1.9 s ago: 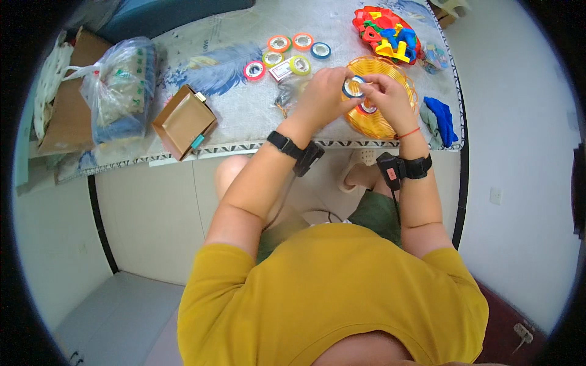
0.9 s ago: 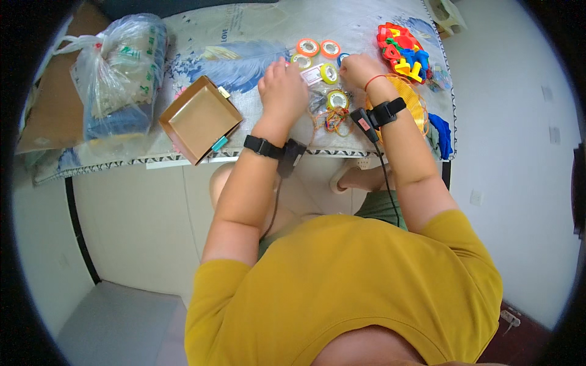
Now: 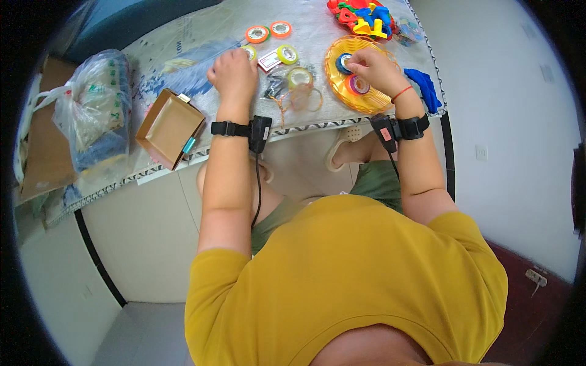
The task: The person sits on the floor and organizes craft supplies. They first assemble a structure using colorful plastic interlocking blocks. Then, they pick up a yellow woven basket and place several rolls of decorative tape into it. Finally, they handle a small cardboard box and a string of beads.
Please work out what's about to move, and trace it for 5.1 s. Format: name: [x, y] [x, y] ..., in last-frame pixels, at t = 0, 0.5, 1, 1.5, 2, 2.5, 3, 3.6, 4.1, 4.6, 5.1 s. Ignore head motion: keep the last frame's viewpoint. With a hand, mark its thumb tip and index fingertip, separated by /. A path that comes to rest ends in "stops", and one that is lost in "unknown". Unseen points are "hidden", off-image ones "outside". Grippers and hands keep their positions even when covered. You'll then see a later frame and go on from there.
yellow tape roll: [248, 52] [260, 53] [261, 48] [312, 60] [366, 47] [363, 54] [364, 55] [365, 57] [365, 57] hidden hidden
yellow tape roll: [287, 55] [287, 55] [288, 51] [320, 64] [365, 51] [362, 58] hidden hidden hidden hidden hidden
yellow tape roll: [300, 79] [300, 79] [300, 79] [300, 79] [300, 79] [300, 79] [300, 79] [342, 61] [373, 50] [364, 56] [365, 55]
pink tape roll: [232, 70] [232, 70] [232, 70] [232, 70] [232, 70] [232, 72] [232, 73] [244, 72] [290, 55] [302, 53] [246, 59]
left hand: [254, 64]/[245, 58] [269, 60]/[253, 52] [273, 54]/[249, 37] [314, 71]/[300, 42] [322, 69]/[317, 43] [260, 63]/[250, 42] [234, 80]/[225, 65] [251, 74]/[236, 63] [293, 62]/[280, 44] [304, 62]/[291, 38] [260, 62]/[241, 55]
right hand: [347, 69]/[353, 65] [303, 61]/[308, 49] [289, 61]/[291, 51] [315, 72]/[321, 52] [364, 49]/[369, 45] [364, 52]/[369, 44] [334, 48]/[336, 40] [298, 69]/[297, 66] [375, 50]/[378, 51] [373, 50]/[376, 48] [275, 50]/[271, 36]

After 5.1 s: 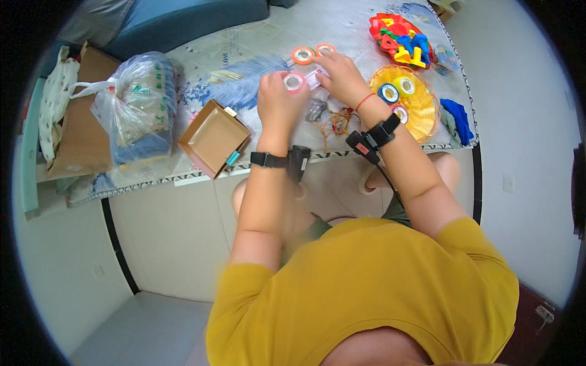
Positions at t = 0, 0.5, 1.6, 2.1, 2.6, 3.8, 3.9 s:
pink tape roll: [293, 82] [286, 84] [307, 83] [308, 89] [281, 85] [408, 125] [410, 126]
orange tape roll: [303, 55] [315, 49] [377, 63] [411, 105] [417, 106] stops
orange tape roll: [325, 49] hidden [376, 68] [410, 109] [414, 113] hidden hidden
green tape roll: hidden [306, 62] [306, 62] [306, 62] [306, 62] [415, 126] [418, 127]
left hand: [305, 85]/[287, 76] [302, 87]/[283, 77] [320, 87]/[302, 71] [320, 90]/[304, 76] [295, 88]/[276, 73] [402, 126]/[401, 105] [402, 127]/[403, 106]
right hand: [319, 74]/[316, 60] [315, 57]/[321, 52] [375, 71]/[384, 59] [412, 106]/[421, 86] [342, 83]/[342, 60] [404, 128]/[413, 116] [411, 131]/[421, 122]

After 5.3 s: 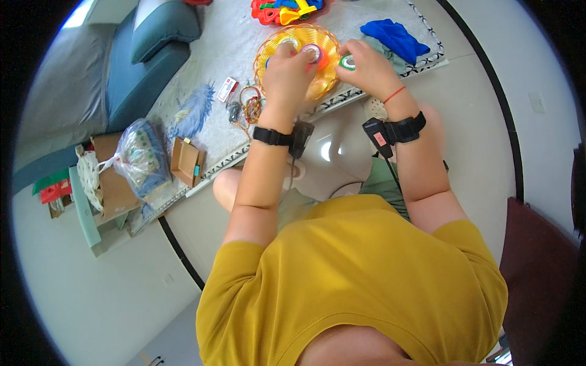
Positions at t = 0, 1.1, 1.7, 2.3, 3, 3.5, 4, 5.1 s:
pink tape roll: [311, 55] [288, 79] [259, 82] [278, 81] [284, 78] [301, 78] [303, 76] [276, 75]
green tape roll: [348, 62] [312, 82] [287, 81] [296, 82] [307, 80] stops
purple tape roll: [311, 52] [291, 77] hidden hidden hidden hidden hidden hidden
left hand: [315, 66]/[310, 57] [296, 84]/[287, 78] [272, 76]/[259, 72] [291, 82]/[273, 72] [305, 83]/[282, 71] [312, 82]/[300, 70] [314, 80]/[303, 63] [284, 72]/[282, 62]
right hand: [340, 65]/[343, 52] [306, 91]/[308, 74] [287, 89]/[287, 70] [296, 89]/[297, 74] [321, 67]/[319, 57] [321, 64]/[316, 44] [321, 65]/[315, 40] [341, 67]/[336, 53]

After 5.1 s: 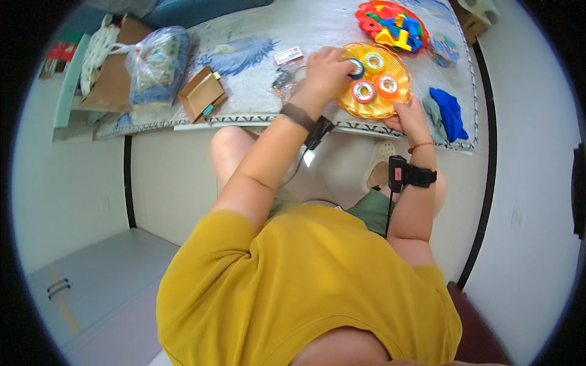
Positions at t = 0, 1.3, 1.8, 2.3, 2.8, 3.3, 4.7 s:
yellow woven basket: [372, 81] [324, 59] [238, 61] [212, 72] [210, 79] [228, 70] [224, 73]
small open cardboard box: [202, 93] [200, 93] [178, 94] [187, 95] [326, 75] [379, 82] [380, 77]
bunch of beaded strings: [297, 81] [297, 81] [297, 81] [297, 81] [297, 81] [297, 81] [319, 78]
left hand: [348, 78]/[352, 69] [217, 111]/[214, 102] [193, 110]/[189, 101] [202, 121]/[201, 111] [273, 106]/[260, 78] [230, 84]/[211, 78] [287, 79]/[284, 76]
right hand: [391, 105]/[394, 92] [368, 76]/[367, 64] [288, 67]/[287, 54] [253, 78]/[255, 78] [348, 94]/[344, 92] [394, 104]/[389, 104] [331, 85]/[336, 79]

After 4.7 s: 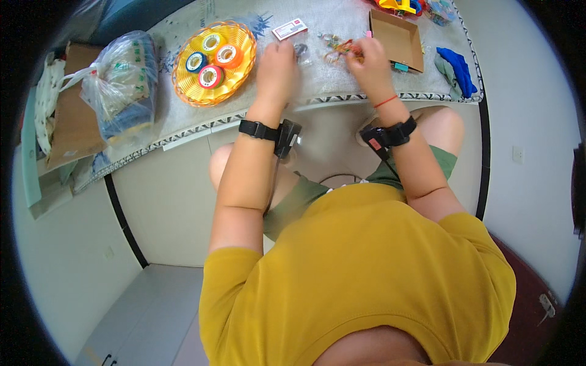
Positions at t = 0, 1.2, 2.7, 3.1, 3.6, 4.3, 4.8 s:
small white and red box: [289, 29] [286, 33] [382, 33] stops
bunch of beaded strings: [340, 49] hidden [303, 40] [285, 38] [287, 38] [295, 31] [295, 30]
left hand: [294, 55]/[290, 52] [321, 81]/[316, 64] [299, 51]/[290, 53] [283, 44]/[275, 42] [285, 44]/[277, 41] [291, 35]/[284, 31] [291, 37]/[285, 32]
right hand: [350, 55]/[355, 48] [303, 37]/[291, 24] [350, 57]/[359, 37] [321, 45]/[333, 32] [333, 40]/[331, 38] [395, 36]/[397, 32] [331, 54]/[338, 49]

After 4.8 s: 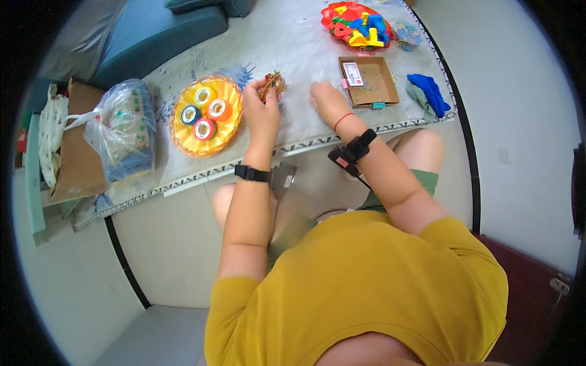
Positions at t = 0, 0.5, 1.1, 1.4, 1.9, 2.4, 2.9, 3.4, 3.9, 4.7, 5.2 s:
bunch of beaded strings: [272, 85] [273, 90] [225, 105] [230, 107] [299, 89] [289, 88] [289, 88] [289, 88] [289, 88] [297, 100] [335, 114]
small clear bag of metal parts: hidden hidden [270, 112] [287, 109] [353, 84] [343, 88] [375, 81] [375, 72] stops
left hand: [270, 89]/[265, 85] [269, 92]/[263, 85] [232, 104]/[226, 100] [247, 101]/[242, 94] [295, 87]/[290, 79] [342, 100]/[337, 90] [326, 93]/[324, 86] [312, 91]/[309, 83] [282, 91]/[262, 73] [277, 100]/[272, 94] [322, 100]/[321, 89]
right hand: [309, 100]/[314, 94] [365, 75]/[370, 72] [272, 123]/[266, 101] [282, 116]/[285, 105] [352, 82]/[356, 67] [349, 95]/[349, 75] [389, 74]/[386, 73] [381, 61]/[382, 55] [373, 79]/[370, 79] [307, 99]/[309, 95] [339, 99]/[335, 94]

